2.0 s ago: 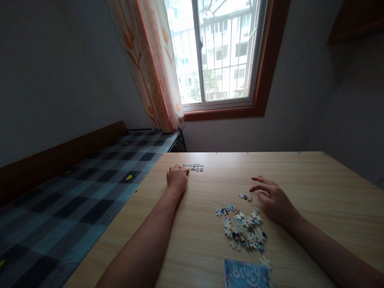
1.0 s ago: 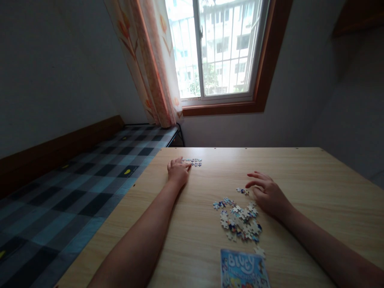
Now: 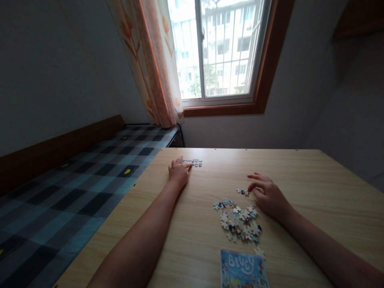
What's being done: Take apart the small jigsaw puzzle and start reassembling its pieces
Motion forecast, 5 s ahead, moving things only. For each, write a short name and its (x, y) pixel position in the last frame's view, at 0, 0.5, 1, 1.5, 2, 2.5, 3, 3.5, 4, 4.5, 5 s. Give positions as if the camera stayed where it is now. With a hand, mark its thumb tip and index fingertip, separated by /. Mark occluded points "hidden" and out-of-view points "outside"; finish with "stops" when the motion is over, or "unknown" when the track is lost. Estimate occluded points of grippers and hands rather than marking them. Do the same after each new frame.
left hand: (189, 167)/(191, 166) (185, 166)/(188, 162) (186, 166)/(186, 166) (186, 165)/(186, 166) (180, 165)/(180, 164) (182, 166)/(182, 165) (180, 165)/(181, 164) (174, 164)/(175, 160) unknown

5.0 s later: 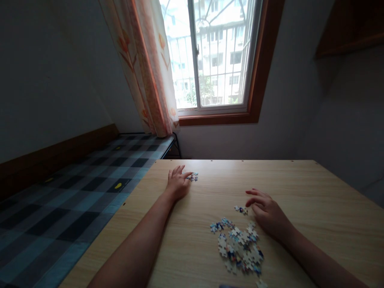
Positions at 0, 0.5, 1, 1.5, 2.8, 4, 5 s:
left hand: (187, 180)/(192, 173) (193, 181)/(196, 174) (194, 181)/(197, 174) (194, 181)/(197, 175) (184, 174)/(187, 173) (181, 173)/(184, 175) (174, 172)/(176, 174)

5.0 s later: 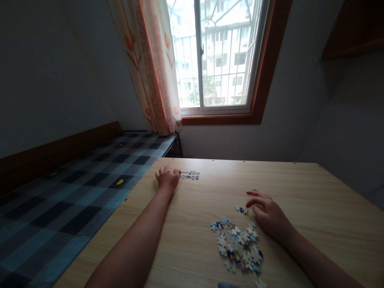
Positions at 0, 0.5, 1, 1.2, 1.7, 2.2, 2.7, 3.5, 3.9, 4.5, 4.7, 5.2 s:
blue jigsaw piece: hidden hidden hidden hidden hidden hidden hidden (219, 213) (219, 213) (226, 215) (226, 215) (227, 210)
left hand: (176, 170)/(178, 172) (174, 169)/(177, 170) (162, 169)/(168, 166) (165, 168)/(169, 166) (171, 170)/(167, 167) (199, 192)/(192, 179) (209, 197)/(207, 186) (214, 208)/(216, 199) (210, 201)/(217, 200) (214, 209)/(224, 213) (209, 204)/(217, 208) (216, 210)/(226, 213)
right hand: (254, 207)/(248, 210) (254, 207)/(248, 210) (255, 204)/(248, 205) (255, 203)/(247, 202) (254, 201)/(246, 200) (248, 208)/(241, 203) (252, 202)/(244, 199) (247, 215)/(236, 213) (241, 215)/(232, 211) (252, 200)/(241, 204) (254, 200)/(243, 210) (245, 215)/(235, 220)

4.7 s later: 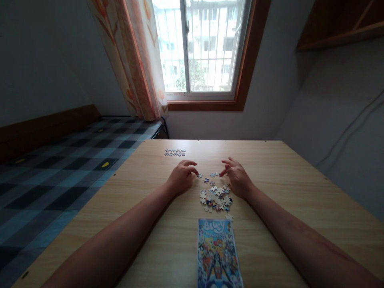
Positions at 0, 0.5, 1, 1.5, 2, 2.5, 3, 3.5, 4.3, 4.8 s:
left hand: (192, 174)/(198, 177) (197, 177)/(205, 179) (192, 177)/(200, 181) (201, 184)/(199, 185) (202, 188)/(192, 189) stops
right hand: (227, 166)/(220, 176) (219, 176)/(213, 183) (224, 170)/(216, 179) (219, 177)/(216, 182) (230, 182)/(222, 181) (234, 181)/(231, 182) (229, 182)/(224, 182) (230, 178)/(227, 180) (229, 193)/(224, 192) (232, 188)/(230, 188)

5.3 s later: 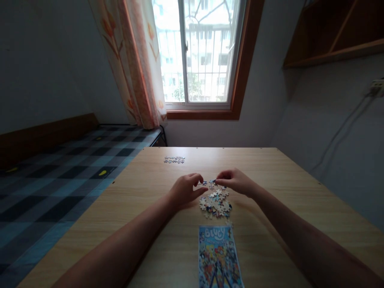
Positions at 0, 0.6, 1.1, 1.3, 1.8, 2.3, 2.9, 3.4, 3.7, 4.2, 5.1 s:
blue patterned jigsaw piece: (214, 182) (209, 182) (163, 163) (164, 166) stops
left hand: (206, 190)/(201, 186) (209, 189)/(209, 182) (164, 167)/(164, 163) (162, 169)/(162, 164) (164, 167)/(165, 168) (162, 167)/(164, 167) (162, 168)/(163, 166) (162, 167)/(164, 166) (163, 167)/(164, 162) stops
right hand: (215, 183)/(217, 185) (208, 183)/(210, 187) (233, 169)/(231, 171) (232, 170)/(230, 173) (231, 171)/(230, 174) (231, 171)/(230, 174) (231, 172)/(229, 175) (231, 173)/(228, 174) (229, 181)/(223, 181) (220, 192)/(217, 190) (222, 178)/(222, 179)

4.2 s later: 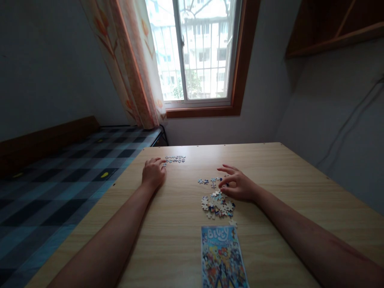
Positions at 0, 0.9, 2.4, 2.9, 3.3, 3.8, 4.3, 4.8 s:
greenish jigsaw piece: hidden hidden (214, 183) (199, 172) (169, 170) (169, 170) (169, 167) (168, 166)
left hand: (163, 166)/(165, 162) (161, 166)/(164, 162) (212, 189)/(212, 183) (196, 176)/(195, 174) (170, 172)/(166, 172) (169, 176)/(170, 178) (168, 173)/(170, 172) (168, 172)/(170, 171)
right hand: (222, 191)/(219, 188) (224, 176)/(224, 177) (216, 183)/(216, 186) (219, 178)/(216, 175) (223, 177)/(219, 167) (223, 179)/(219, 177) stops

